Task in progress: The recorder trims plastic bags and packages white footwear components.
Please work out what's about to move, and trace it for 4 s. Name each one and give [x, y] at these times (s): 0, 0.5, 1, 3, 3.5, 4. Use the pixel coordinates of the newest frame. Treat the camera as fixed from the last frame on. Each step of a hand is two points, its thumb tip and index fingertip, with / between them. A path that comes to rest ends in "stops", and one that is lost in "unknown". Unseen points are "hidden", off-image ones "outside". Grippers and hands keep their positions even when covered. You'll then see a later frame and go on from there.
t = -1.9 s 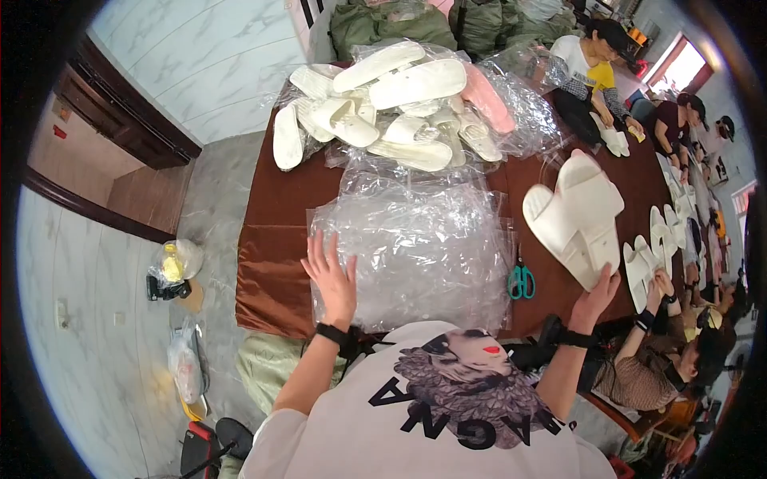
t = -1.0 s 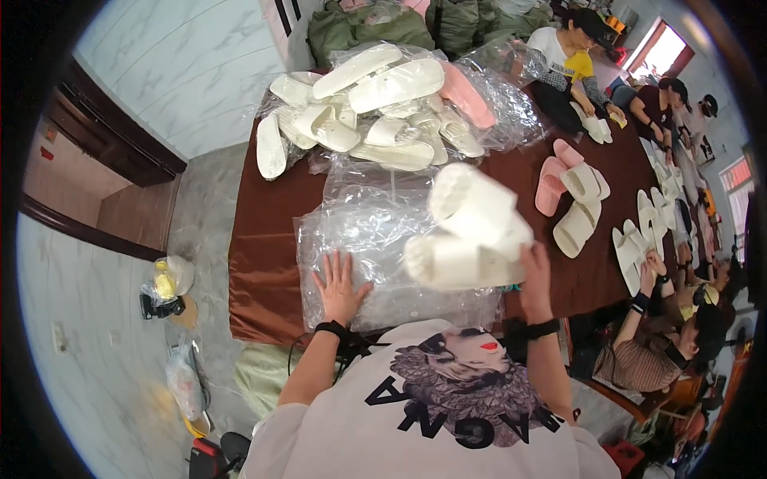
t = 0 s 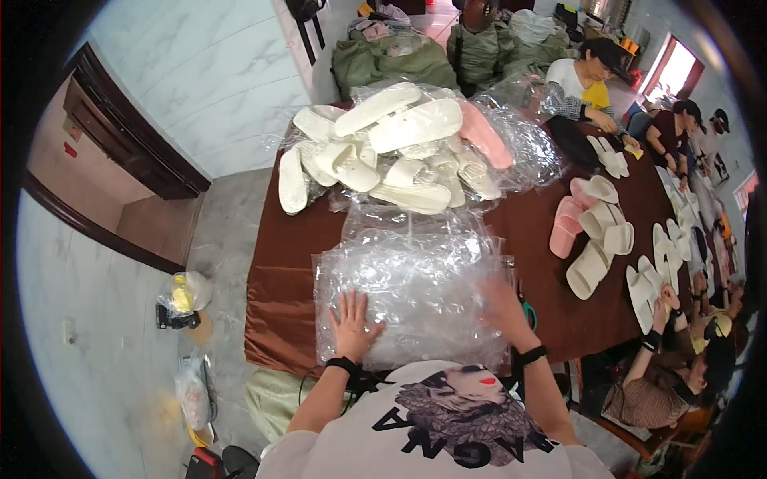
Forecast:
pair of white slippers: [300, 177] [300, 177] [294, 175] [434, 310] stops
clear plastic bag: [301, 180] [301, 180] [293, 178] [428, 309] stops
left hand: [382, 324]/[362, 295] [312, 250]/[311, 248] [307, 213]/[300, 183] [386, 281]/[374, 269] [380, 267]/[377, 269] [364, 272]/[363, 266]
right hand: [481, 317]/[483, 284] [472, 329]/[469, 294] [466, 333]/[467, 301] [500, 328]/[492, 323] [471, 348]/[462, 345] [469, 309]/[475, 299]

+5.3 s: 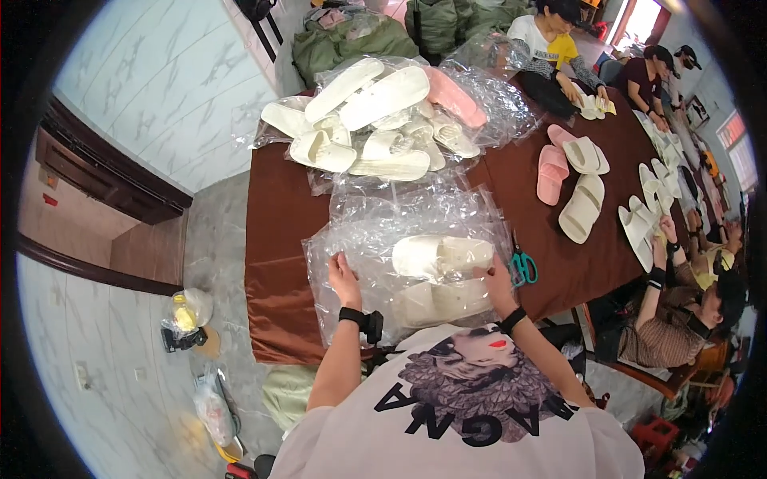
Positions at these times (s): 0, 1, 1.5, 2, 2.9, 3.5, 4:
pair of white slippers: [443, 278] [424, 280] [522, 219] [535, 215] stops
clear plastic bag: [410, 275] [394, 274] [397, 272] [397, 272] [397, 272] [397, 272] hidden
left hand: [345, 256]/[339, 253] [379, 288]/[355, 265] [374, 293]/[352, 270] [336, 275]/[307, 263] [368, 244]/[361, 231] [377, 232]/[359, 220] [388, 297]/[381, 278]
right hand: [477, 273]/[483, 258] [473, 226]/[476, 219] [560, 200]/[567, 183] [458, 215]/[450, 201] [396, 218]/[397, 212] [411, 215]/[404, 206] [428, 212]/[405, 177]

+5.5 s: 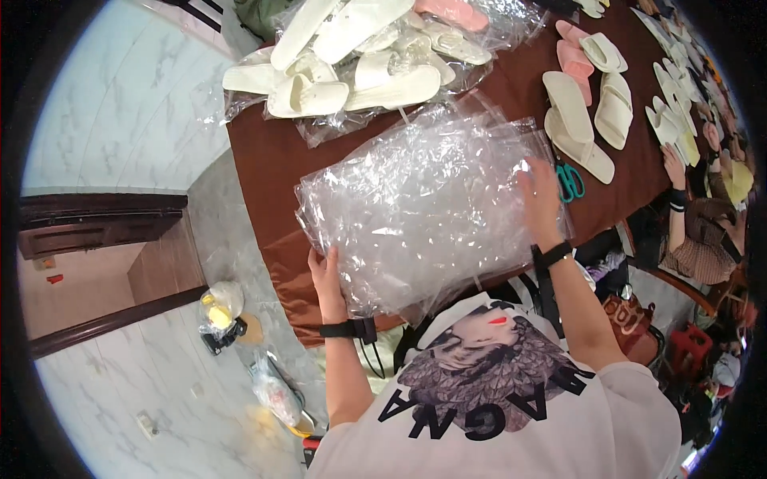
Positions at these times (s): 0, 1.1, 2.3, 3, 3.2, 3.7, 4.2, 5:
stack of clear plastic bags: [425, 213] [446, 207] [470, 221] [438, 204] [427, 204] [427, 204] [427, 204] [442, 207]
left hand: [333, 248]/[319, 244] [357, 242]/[345, 233] [393, 243]/[379, 233] [343, 242]/[305, 224] [410, 221]/[389, 184] [406, 214]/[381, 184] [401, 209]/[374, 180] [355, 242]/[347, 216]
right hand: [523, 175]/[528, 161] [494, 192]/[499, 164] [449, 143]/[476, 150] [425, 159]/[410, 126] [417, 186]/[392, 158] [421, 190]/[397, 162] [507, 235]/[485, 204] [518, 157]/[503, 146]

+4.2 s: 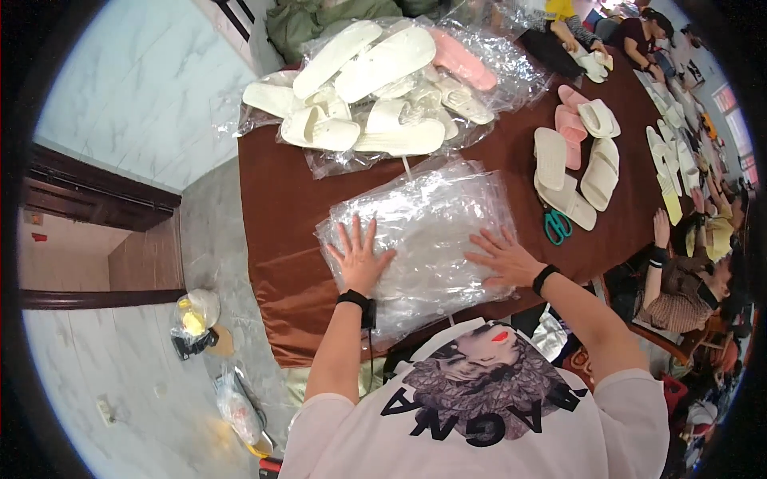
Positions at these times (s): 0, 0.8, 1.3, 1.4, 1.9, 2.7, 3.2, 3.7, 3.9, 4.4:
stack of clear plastic bags: [417, 245] [430, 253] [420, 248] stops
left hand: [392, 251]/[372, 220] [348, 274]/[345, 249] [292, 216]/[294, 200] [275, 175]/[286, 160] [239, 193]/[242, 176] [330, 239]/[342, 206] [298, 298]/[297, 290] [322, 353]/[320, 340] [334, 360]/[331, 347] [322, 334]/[321, 318]
right hand: [487, 286]/[470, 255] [506, 217]/[494, 205] [530, 206]/[514, 203] [531, 218]/[518, 214] [464, 245]/[449, 219] [326, 344]/[326, 319] [353, 388]/[327, 394] [355, 399]/[345, 389] [362, 399]/[352, 391] [348, 386]/[326, 380]

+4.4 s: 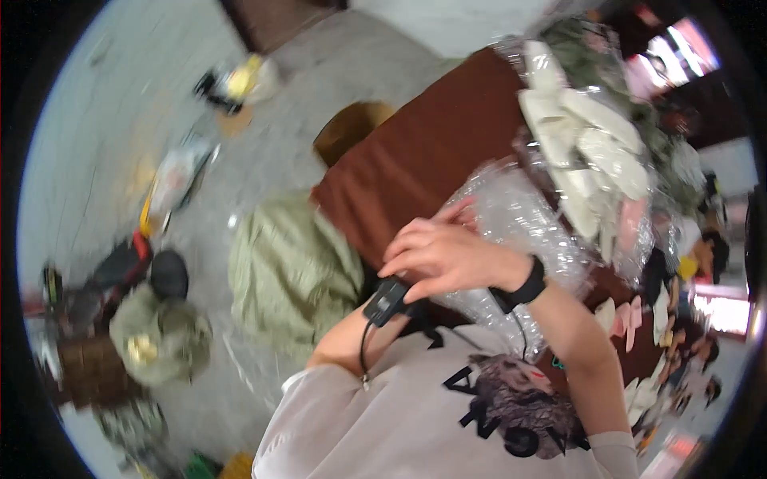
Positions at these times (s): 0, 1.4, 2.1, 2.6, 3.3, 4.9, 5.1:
white slipper: [551, 129] [557, 124] [503, 227] [492, 277] [489, 273] [510, 294] [542, 324]
white slipper: hidden [571, 149] [544, 232] [509, 226] [501, 220] [512, 239] [526, 258]
clear plastic bag: [555, 127] [575, 143] [543, 243] [506, 267] [503, 260] [503, 270] [502, 272]
left hand: [424, 232]/[434, 220] [545, 102]/[548, 109] [516, 280]/[519, 281] [458, 239]/[459, 217] [449, 253]/[454, 224] stops
right hand: [414, 300]/[392, 271] [463, 415]/[449, 402] [480, 405]/[482, 396] [546, 309]/[543, 303] [529, 299]/[528, 291] [541, 307]/[540, 296] [563, 333]/[562, 327]

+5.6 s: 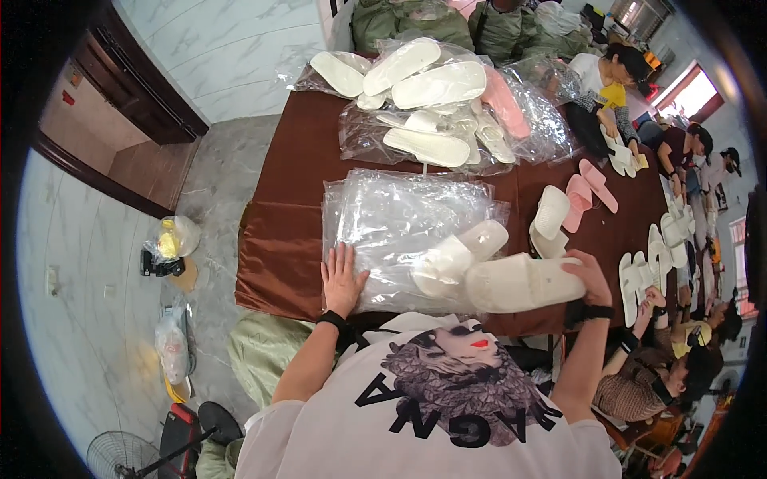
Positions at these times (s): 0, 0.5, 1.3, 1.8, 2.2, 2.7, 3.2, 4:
white slipper: [525, 284] [599, 236] [421, 299] stops
white slipper: [459, 257] [549, 252] [402, 243] [400, 245] [406, 243] [409, 249] [395, 250] [395, 250]
teal-handled scissors: [538, 269] [538, 269] [528, 269] [529, 277] [462, 286] [450, 261] [432, 224] [434, 223]
left hand: [367, 273]/[350, 247] [366, 272]/[349, 246] [376, 271]/[377, 265] [413, 266]/[417, 264] [418, 256]/[418, 252] [397, 233]/[397, 233] [212, 194]/[214, 191] [348, 240]/[345, 237]
right hand: [567, 267]/[564, 262] [646, 253]/[643, 246] [530, 279]/[539, 259] [524, 278]/[529, 261] [471, 302]/[470, 275] [458, 271]/[462, 253] [442, 228]/[444, 213] [445, 275]/[442, 268]

